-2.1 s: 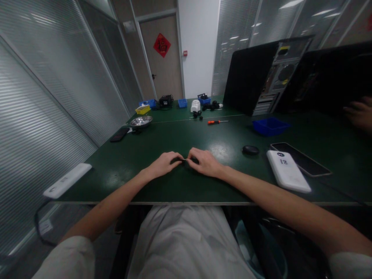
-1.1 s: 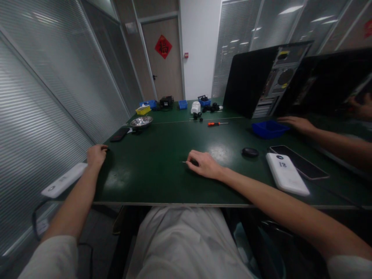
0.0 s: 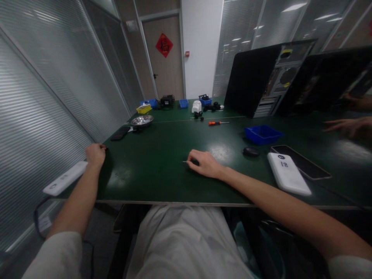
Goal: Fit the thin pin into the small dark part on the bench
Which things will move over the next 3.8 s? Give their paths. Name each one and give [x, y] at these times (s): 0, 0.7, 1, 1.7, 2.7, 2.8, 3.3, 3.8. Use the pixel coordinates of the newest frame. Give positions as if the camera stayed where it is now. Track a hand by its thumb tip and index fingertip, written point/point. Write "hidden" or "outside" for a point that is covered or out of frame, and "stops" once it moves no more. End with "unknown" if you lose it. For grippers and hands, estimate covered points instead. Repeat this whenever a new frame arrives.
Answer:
small dark part: [106, 149] [110, 147] [111, 147] [175, 161] stops
left hand: [106, 149]/[105, 148] [106, 149]/[102, 151] [114, 146]/[112, 147] [183, 164]/[185, 164] [181, 164]/[184, 161] [182, 163]/[184, 161] [182, 162]/[184, 160] [185, 164]/[186, 163]

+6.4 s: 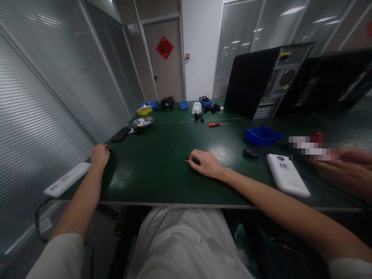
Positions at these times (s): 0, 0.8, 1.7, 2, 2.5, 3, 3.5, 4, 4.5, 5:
small dark part: [109, 150] hidden [177, 161] [176, 161] [178, 160] [177, 162] [177, 158] [179, 162] [161, 154] [106, 151]
left hand: [109, 150]/[110, 148] [109, 150]/[109, 151] [185, 166]/[184, 165] [183, 164]/[184, 160] [182, 163]/[184, 161] [184, 165]/[186, 164] [183, 159]/[186, 160] [181, 163]/[187, 159] [163, 156]/[167, 153] [107, 151]/[107, 149]

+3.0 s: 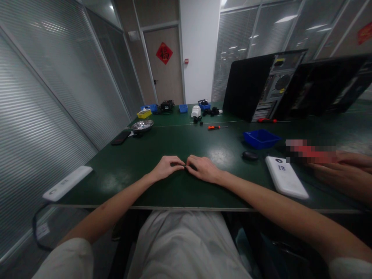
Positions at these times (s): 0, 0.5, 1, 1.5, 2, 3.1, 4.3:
small dark part: [177, 164] [177, 161] [179, 164] [161, 157] [106, 154] [107, 155] [178, 162]
left hand: [184, 168]/[186, 167] [183, 161]/[185, 163] [181, 166]/[187, 162] [163, 158]/[167, 156] [108, 154]/[107, 152] [109, 154]/[109, 155] [184, 166]/[186, 162]

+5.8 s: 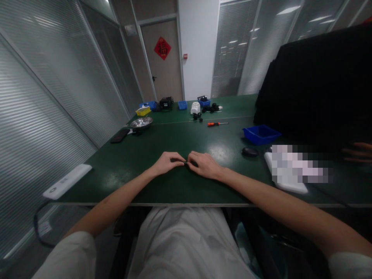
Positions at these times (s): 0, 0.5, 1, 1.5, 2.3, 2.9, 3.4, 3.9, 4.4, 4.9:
small dark part: [177, 160] [177, 160] [175, 155] [180, 159] [169, 154] [111, 146] stops
thin metal pin with black handle: [194, 164] [193, 163] [195, 161] [196, 136] [195, 155] stops
left hand: [184, 164]/[186, 163] [184, 163]/[186, 161] [182, 157]/[183, 155] [184, 159]/[187, 157] [173, 157]/[178, 154] [113, 147]/[114, 145] [111, 148]/[111, 145] [107, 149]/[108, 148] unknown
right hand: [189, 164]/[190, 164] [189, 164]/[190, 163] [190, 162]/[191, 162] [191, 134]/[193, 137] [189, 155]/[191, 157] [189, 156]/[191, 157] stops

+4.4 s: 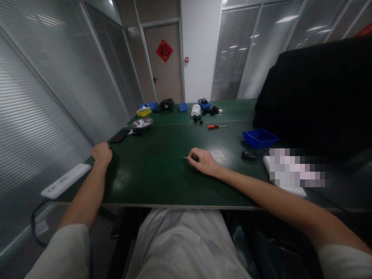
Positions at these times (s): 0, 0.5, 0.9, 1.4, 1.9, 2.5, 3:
small dark part: [110, 148] [111, 148] [176, 159] [175, 159] [175, 159] [176, 160] [176, 156]

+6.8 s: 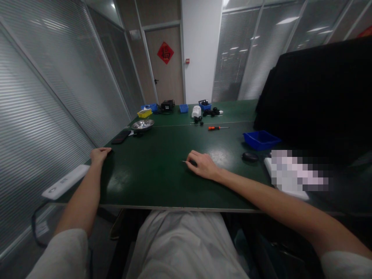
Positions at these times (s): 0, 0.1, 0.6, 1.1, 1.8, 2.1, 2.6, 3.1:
left hand: [112, 150]/[109, 150] [112, 150]/[109, 150] [154, 152]/[154, 153] [179, 162]/[181, 161] [179, 164]/[183, 162] [181, 166]/[184, 165] stops

